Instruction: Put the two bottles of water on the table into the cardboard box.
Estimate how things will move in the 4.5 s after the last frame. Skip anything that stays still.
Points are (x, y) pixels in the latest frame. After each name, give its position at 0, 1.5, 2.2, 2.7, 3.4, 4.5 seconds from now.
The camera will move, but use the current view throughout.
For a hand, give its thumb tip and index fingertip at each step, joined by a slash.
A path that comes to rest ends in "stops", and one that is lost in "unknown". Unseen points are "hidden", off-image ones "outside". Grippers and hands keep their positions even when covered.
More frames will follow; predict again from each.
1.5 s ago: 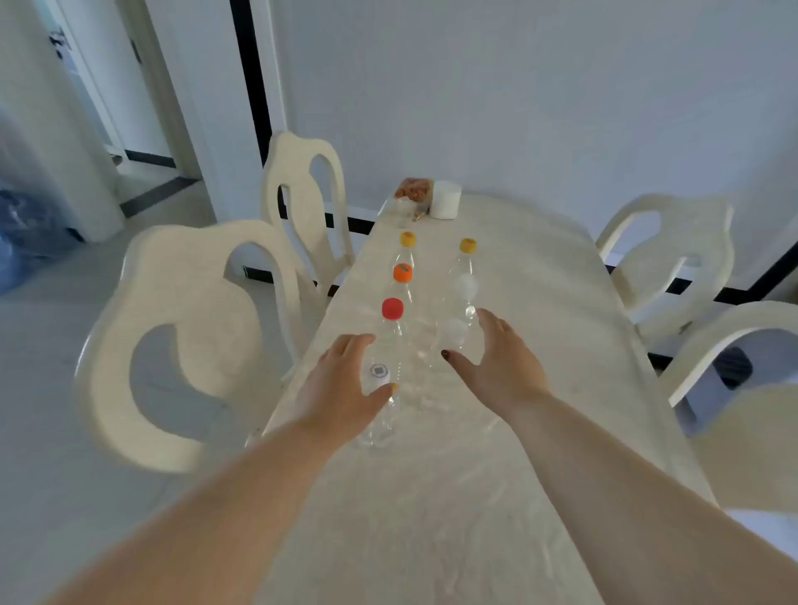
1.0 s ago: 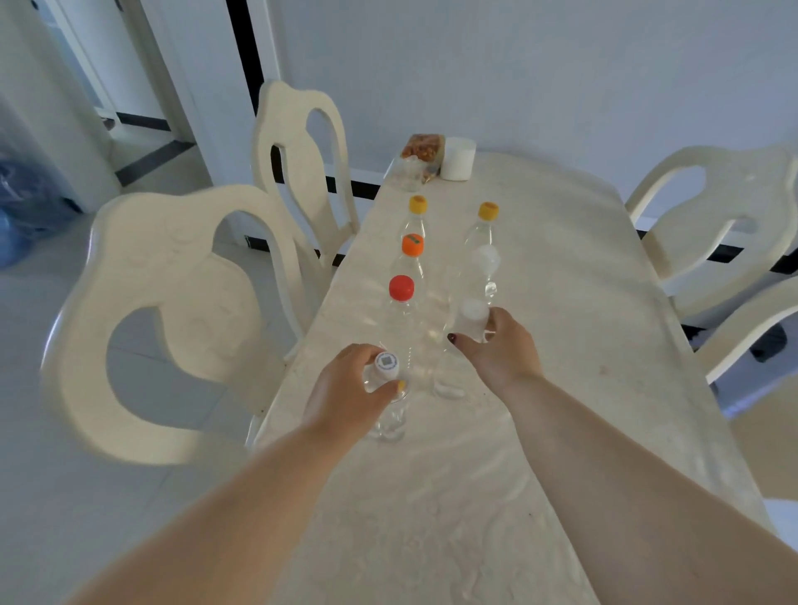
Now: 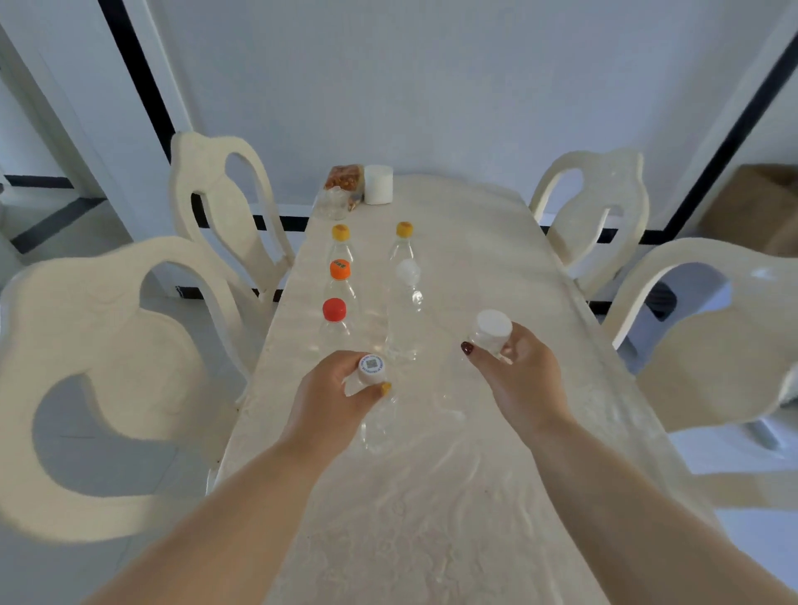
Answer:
small clear bottle with QR-code cap: (373, 409) outside outside outside outside (762, 202)
clear bottle with wide white cap: (471, 371) outside outside outside outside (782, 203)
left hand: (384, 383)/(379, 364) outside outside outside outside (766, 185)/(764, 188)

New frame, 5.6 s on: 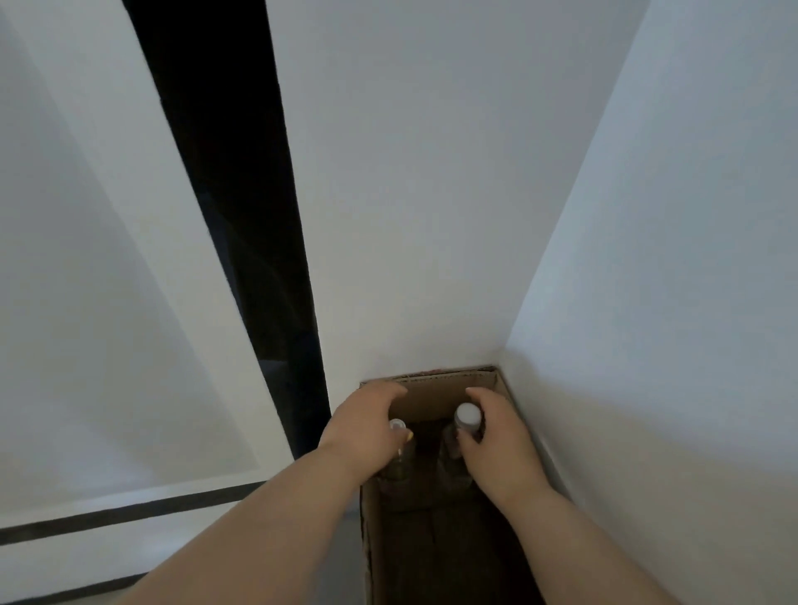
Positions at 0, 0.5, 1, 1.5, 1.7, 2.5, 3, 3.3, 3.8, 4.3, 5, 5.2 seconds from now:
small clear bottle with QR-code cap: (395, 462) (390, 487) (390, 487) (390, 487) (390, 487) hidden hidden hidden hidden hidden hidden hidden
left hand: (410, 424)/(408, 385) outside/(345, 490) unknown
right hand: (460, 430)/(466, 387) (479, 590)/(507, 488) unknown

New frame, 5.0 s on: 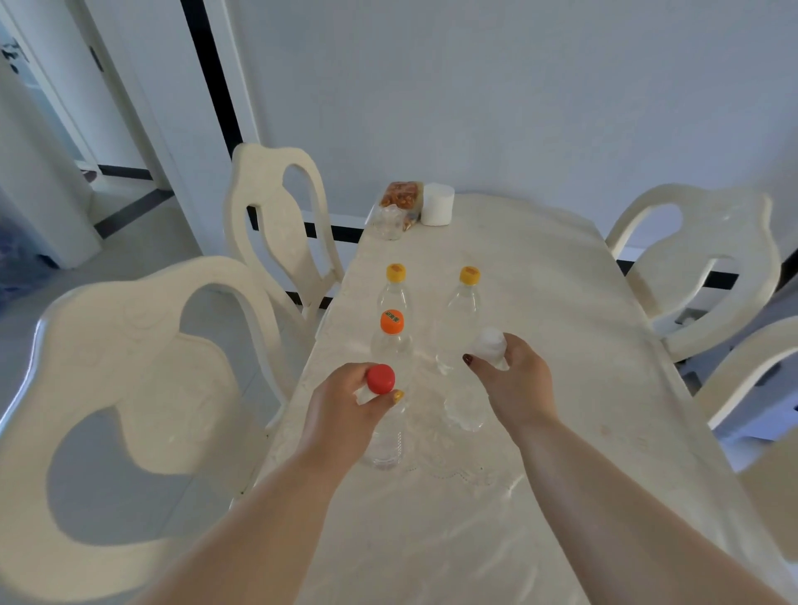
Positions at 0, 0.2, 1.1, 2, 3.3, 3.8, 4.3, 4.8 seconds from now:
clear bottle with red cap: (383, 422) (390, 421) outside hidden outside outside outside outside
clear bottle with translucent cap: (474, 384) (496, 387) hidden hidden outside outside outside outside
right hand: (470, 354)/(481, 339) (492, 352)/(506, 344) unknown

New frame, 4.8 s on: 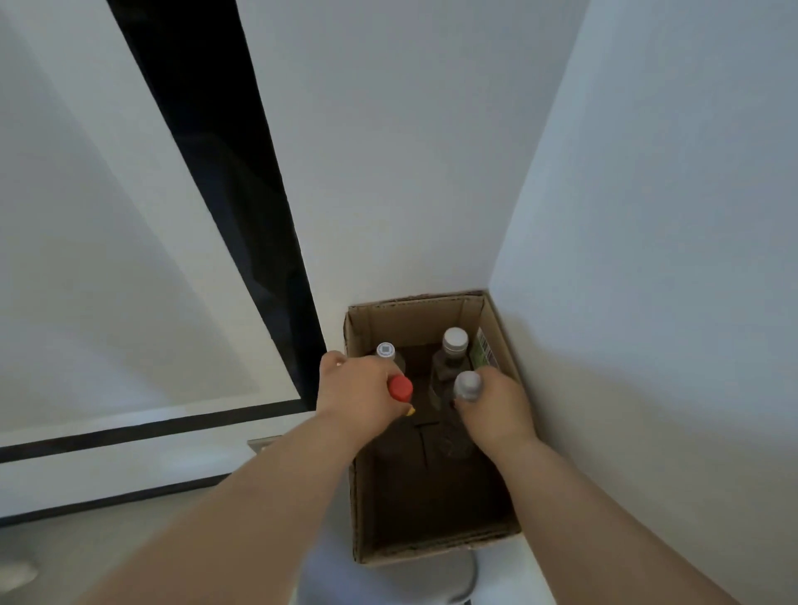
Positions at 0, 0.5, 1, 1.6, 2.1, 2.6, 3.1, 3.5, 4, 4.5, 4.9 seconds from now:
clear bottle with red cap: (395, 422) (395, 425) (397, 429) (389, 462) stops
clear bottle with translucent cap: (459, 418) (455, 420) (454, 422) (455, 466) stops
left hand: (413, 396)/(401, 385) (390, 395)/(387, 381) (406, 410)/(408, 378) (330, 491)/(297, 371) unknown
right hand: (463, 392)/(467, 394) (463, 399)/(464, 392) (455, 396)/(457, 368) (423, 476)/(442, 396) unknown

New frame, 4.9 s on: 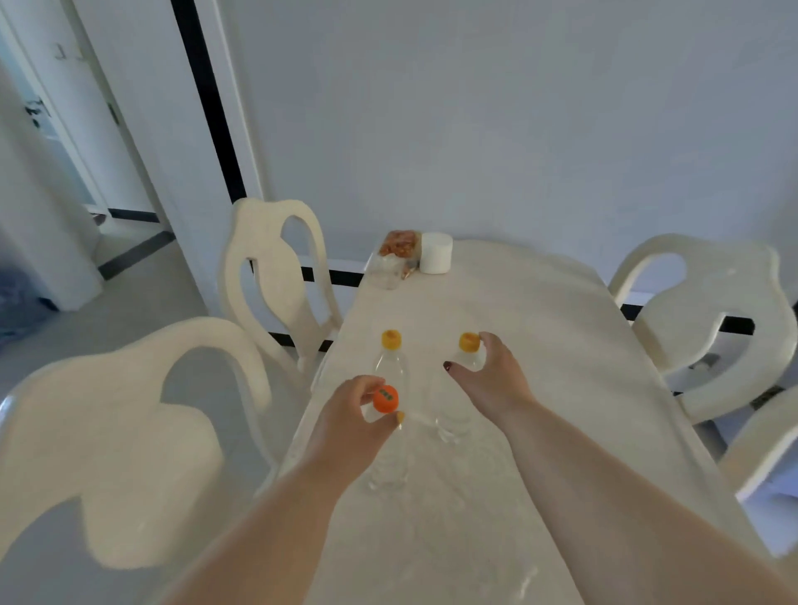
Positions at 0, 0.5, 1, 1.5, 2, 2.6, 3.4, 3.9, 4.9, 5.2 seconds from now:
clear bottle with orange cap: (387, 440) (391, 446) (570, 539) hidden hidden hidden outside outside outside outside
clear bottle with yellow cap: (459, 388) (463, 402) (723, 561) hidden hidden hidden outside outside outside outside
left hand: (398, 417)/(389, 388) (405, 419)/(404, 402) (640, 502)/(635, 472) unknown
right hand: (449, 362)/(478, 335) (467, 372)/(477, 376) outside unknown

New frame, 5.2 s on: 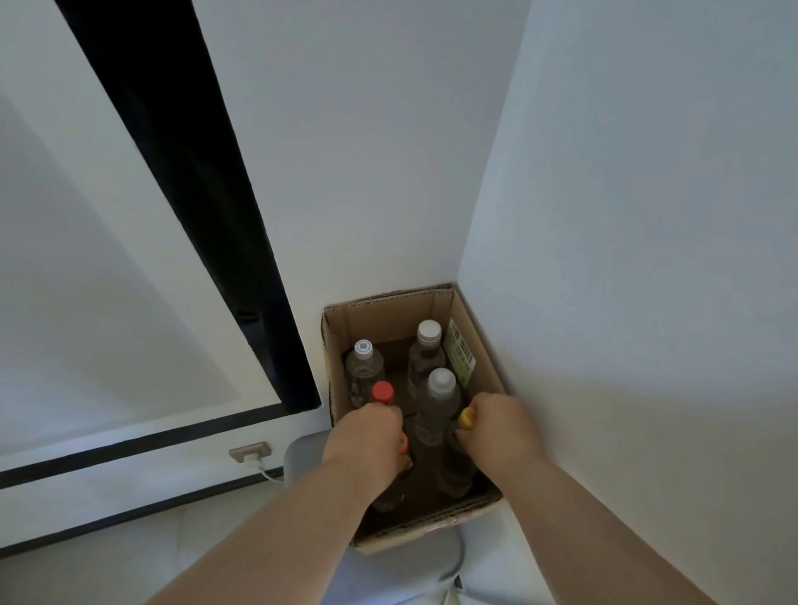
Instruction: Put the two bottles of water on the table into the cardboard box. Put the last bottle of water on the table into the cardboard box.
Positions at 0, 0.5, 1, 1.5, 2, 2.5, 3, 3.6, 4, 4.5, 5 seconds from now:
clear bottle with orange cap: (391, 472) (389, 485) (390, 488) (388, 495) (385, 506) (385, 506) (385, 506) (385, 506) hidden hidden hidden
clear bottle with yellow cap: (458, 459) (457, 473) (459, 473) (460, 477) (466, 485) (466, 485) (466, 485) hidden hidden hidden hidden
left hand: (401, 454)/(394, 430) (392, 472)/(394, 453) (388, 466)/(394, 456) (401, 481)/(412, 436) (373, 517)/(361, 419) unknown
right hand: (456, 425)/(470, 421) (470, 457)/(456, 451) (474, 460)/(459, 454) (450, 472)/(441, 438) (444, 497)/(437, 437) unknown

